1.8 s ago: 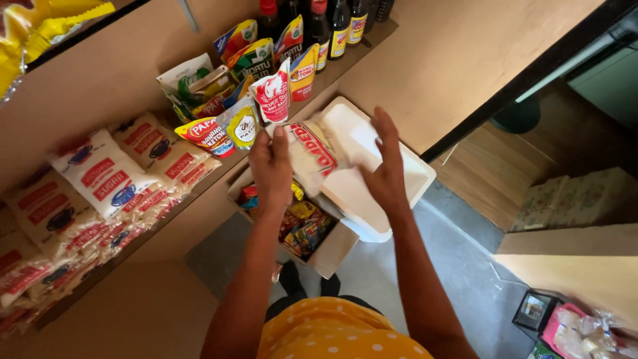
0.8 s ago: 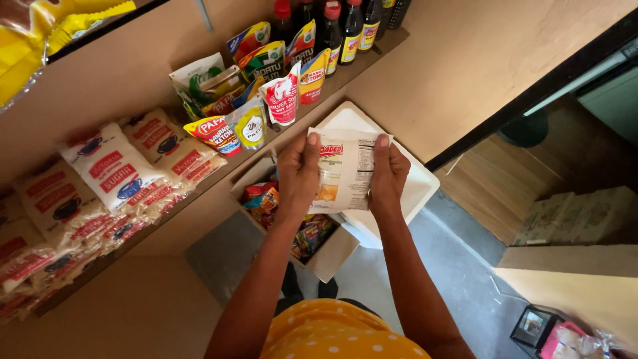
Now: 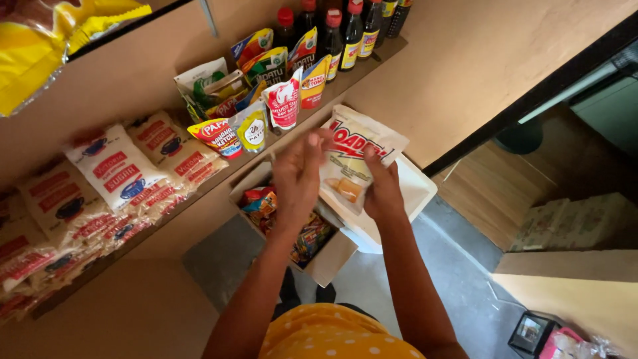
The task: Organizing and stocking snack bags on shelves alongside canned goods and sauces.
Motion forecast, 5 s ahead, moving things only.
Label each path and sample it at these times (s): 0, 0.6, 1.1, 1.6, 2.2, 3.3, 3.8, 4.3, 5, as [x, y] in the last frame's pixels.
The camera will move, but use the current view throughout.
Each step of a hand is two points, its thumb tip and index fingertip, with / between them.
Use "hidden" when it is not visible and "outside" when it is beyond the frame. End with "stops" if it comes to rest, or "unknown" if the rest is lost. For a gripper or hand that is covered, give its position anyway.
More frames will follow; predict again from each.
white Loaded snack bag: [357, 160] [350, 169] [358, 158] [339, 142] [353, 168] [354, 149] [353, 139] [359, 119] outside
left hand: [314, 140]/[329, 130] [325, 139]/[335, 145] [346, 169]/[340, 137] [337, 153]/[328, 124] [347, 182]/[341, 141] [345, 117]/[347, 122] [333, 102]/[338, 105] [345, 122]/[320, 89] [269, 81]/outside
right hand: [366, 152]/[365, 137] [381, 149]/[368, 153] [395, 134]/[379, 134] [356, 152]/[356, 134] [360, 129]/[363, 128] [372, 138]/[372, 119] [380, 131]/[369, 119] [379, 117]/[372, 108] [329, 42]/outside

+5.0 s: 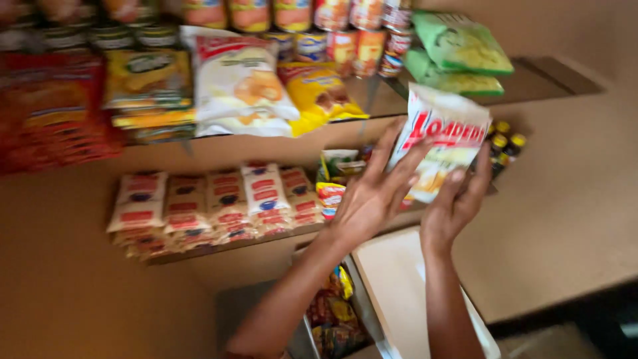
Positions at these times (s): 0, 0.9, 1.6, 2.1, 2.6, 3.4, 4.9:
white Loaded snack bag: [442, 143] [299, 69] [302, 91] [305, 94] [303, 91] [308, 90] [310, 87]
left hand: [414, 181]/[422, 139] [290, 101]/[286, 48] [280, 134]/[238, 64] [273, 141]/[249, 67] [290, 147]/[271, 70] [283, 155]/[270, 64] [288, 153]/[285, 65]
right hand: [457, 171]/[482, 147] [327, 54]/[326, 38] [276, 73]/[273, 58] [287, 80]/[266, 57] [301, 61]/[288, 36] [316, 149]/[310, 63] [328, 141]/[324, 65]

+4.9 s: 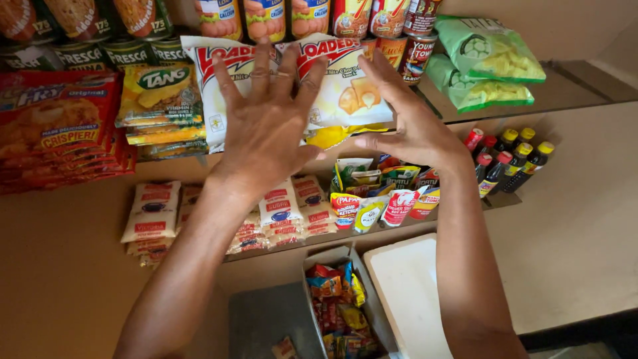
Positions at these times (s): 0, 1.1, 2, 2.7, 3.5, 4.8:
left hand: [316, 154]/[318, 61] [393, 144]/[419, 73] [475, 289]/[488, 243] [411, 342]/[415, 309] outside/[380, 344] [362, 357]/[351, 339]
right hand: [358, 143]/[359, 62] [417, 125]/[436, 55] [475, 276]/[492, 242] [413, 333]/[422, 303] outside/[380, 339] [360, 318]/[363, 298]

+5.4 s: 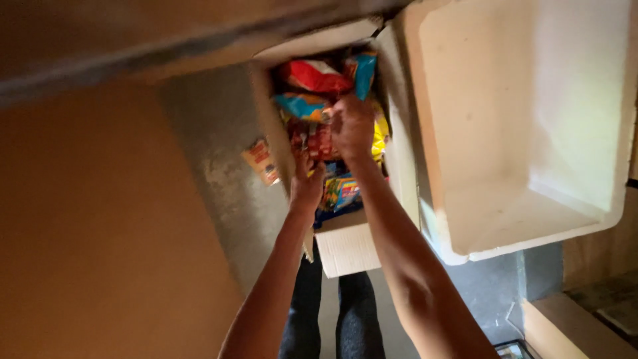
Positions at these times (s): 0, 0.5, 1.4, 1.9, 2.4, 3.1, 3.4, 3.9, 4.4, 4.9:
blue and orange Cheez on Chips bag: [311, 108] [342, 149] [356, 177] [346, 183] [354, 178] [344, 209] [329, 210] [342, 194] [337, 256] [304, 161]
left hand: [323, 164]/[310, 153] [332, 163]/[326, 148] [319, 94]/[328, 99] [281, 70]/[302, 93] [284, 65]/[301, 85] [140, 102]/[227, 163] unknown
right hand: [330, 114]/[337, 100] [384, 170]/[383, 141] [449, 105]/[424, 107] [502, 105]/[458, 63] [543, 14]/[467, 61] unknown

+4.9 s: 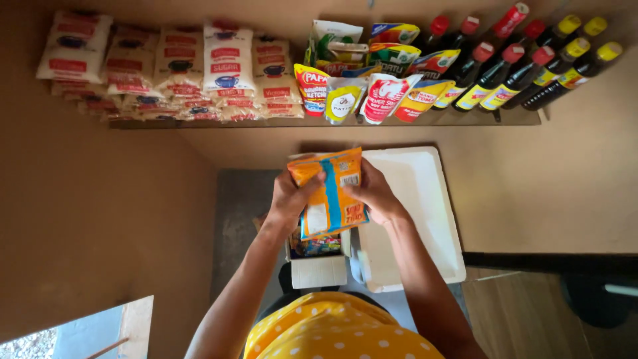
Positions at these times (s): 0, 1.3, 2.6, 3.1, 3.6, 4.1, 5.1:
blue and orange Cheez on Chips bag: [330, 193] [325, 174] [348, 180] [377, 162] [373, 139] [373, 157] [352, 146]
left hand: [321, 174]/[313, 156] [311, 171]/[312, 172] [330, 146]/[334, 148] [344, 120]/[356, 130] [333, 103]/[343, 105] [343, 124]/[351, 132] [299, 116]/[309, 135]
right hand: [345, 188]/[342, 157] [380, 155]/[351, 166] [380, 148]/[373, 148] [428, 124]/[408, 124] [398, 150]/[402, 121] [433, 141]/[419, 136] [407, 137]/[400, 146]

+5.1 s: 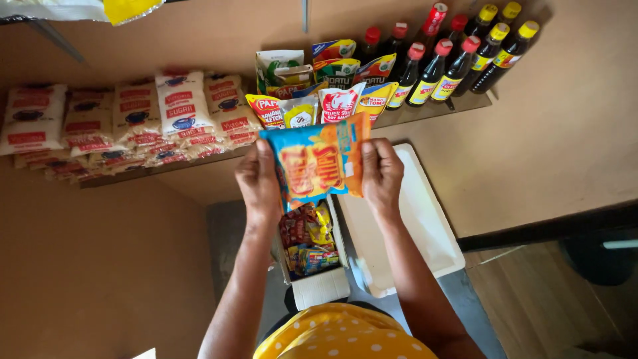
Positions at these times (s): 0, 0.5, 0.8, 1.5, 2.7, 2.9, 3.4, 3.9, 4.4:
blue and orange Cheez on Chips bag: [317, 163] [324, 149] [317, 148] [327, 158] [320, 158] [321, 157] [321, 154] [354, 165] [358, 166]
left hand: [262, 145]/[275, 160] [273, 153]/[278, 167] [284, 143]/[292, 153] [319, 166]/[308, 145] [297, 112]/[290, 119] [290, 111]/[286, 119] [318, 149]/[313, 134] [344, 180]/[325, 135] [345, 185]/[338, 150]
right hand: [365, 145]/[361, 154] [372, 136]/[364, 143] [311, 204]/[330, 124] [340, 156]/[347, 135] [339, 160]/[339, 153] [341, 159]/[338, 146] [308, 203]/[322, 158] [376, 133]/[377, 128] [401, 127]/[394, 126]

